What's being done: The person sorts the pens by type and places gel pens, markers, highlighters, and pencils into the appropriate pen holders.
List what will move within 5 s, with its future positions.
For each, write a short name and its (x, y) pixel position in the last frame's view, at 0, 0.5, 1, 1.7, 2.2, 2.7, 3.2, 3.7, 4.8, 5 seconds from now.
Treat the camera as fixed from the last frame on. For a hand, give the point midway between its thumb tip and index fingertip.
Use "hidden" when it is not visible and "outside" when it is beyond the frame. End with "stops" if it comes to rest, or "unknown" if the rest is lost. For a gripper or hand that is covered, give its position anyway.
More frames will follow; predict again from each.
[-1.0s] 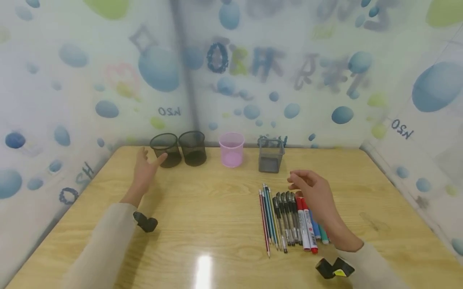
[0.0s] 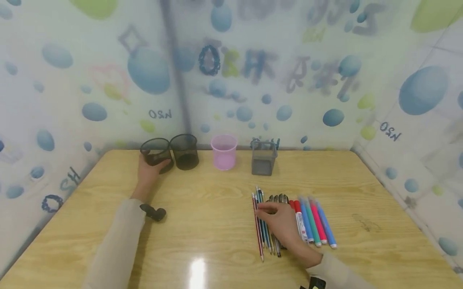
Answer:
round black mesh pen holder: (157, 155) (155, 170) (162, 176) (169, 175) (169, 176) (170, 176) (171, 176) (176, 176) (182, 176) (182, 177)
red striped pencil: (258, 227) (258, 227) (256, 227) (253, 228) (251, 228) (246, 229) (239, 205) (230, 178) (214, 157) (207, 156)
left hand: (153, 154) (151, 169) (160, 176) (167, 176) (167, 177) (168, 177) (169, 177) (175, 177) (179, 178) (179, 178)
right hand: (252, 209) (250, 210) (247, 207) (241, 216) (242, 220) (239, 219) (234, 195) (228, 170) (215, 151) (210, 150)

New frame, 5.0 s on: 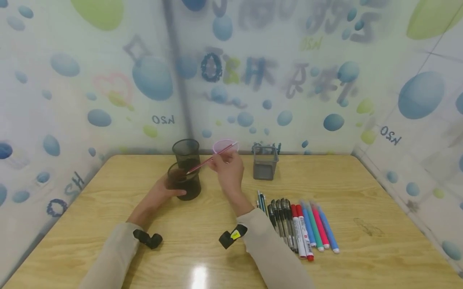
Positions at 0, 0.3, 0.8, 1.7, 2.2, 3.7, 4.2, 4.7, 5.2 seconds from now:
red striped pencil: (210, 160) (203, 161) (195, 170) stops
right hand: (212, 154) (203, 158) (201, 160) (201, 162) (208, 165) (258, 214) (253, 215) (248, 215) (247, 214)

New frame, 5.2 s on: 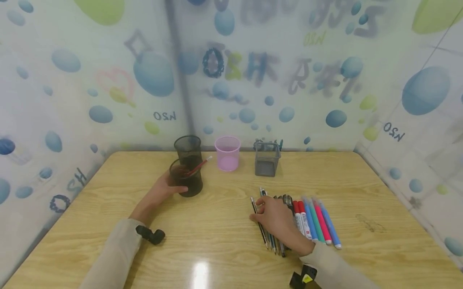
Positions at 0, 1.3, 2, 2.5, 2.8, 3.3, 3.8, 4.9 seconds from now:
black striped pencil: (259, 223) (255, 213) (239, 172) (217, 163) (211, 162) (204, 166) (198, 169) (195, 171)
right hand: (249, 211) (247, 202) (236, 169) (218, 159) (213, 159) (205, 163) (198, 165) (197, 167)

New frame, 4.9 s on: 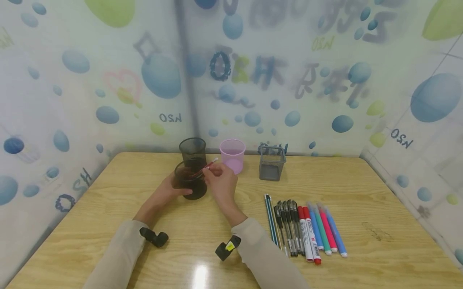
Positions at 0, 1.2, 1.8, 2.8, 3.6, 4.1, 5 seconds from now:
blue pencil with pale eraser: (271, 226) (271, 226) (271, 226) (271, 226) (268, 231) (267, 231) (263, 235)
right hand: (202, 170) (225, 180) (256, 187) (263, 210) (258, 213) (256, 215) (256, 219)

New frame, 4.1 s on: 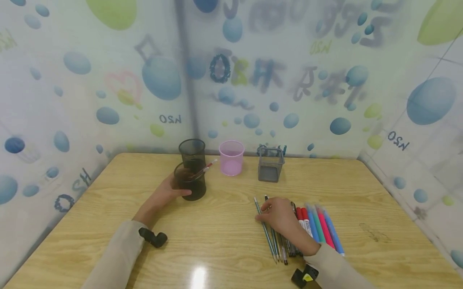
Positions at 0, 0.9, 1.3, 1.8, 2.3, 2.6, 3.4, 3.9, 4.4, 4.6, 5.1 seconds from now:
blue pencil with pale eraser: (265, 230) (261, 232) (260, 231) (255, 211) (240, 191) (237, 170) (219, 165) (209, 169) (202, 172) stops
right hand: (254, 215) (255, 219) (255, 218) (251, 194) (243, 177) (239, 164) (223, 161) (212, 165) (207, 165) stops

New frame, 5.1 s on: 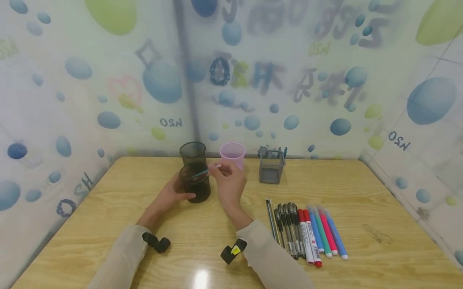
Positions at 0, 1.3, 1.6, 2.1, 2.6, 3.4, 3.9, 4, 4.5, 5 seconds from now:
right hand: (209, 165) (209, 167) (206, 168) (205, 172) (204, 175) (226, 188) (255, 200) (260, 203) (265, 212) (258, 220)

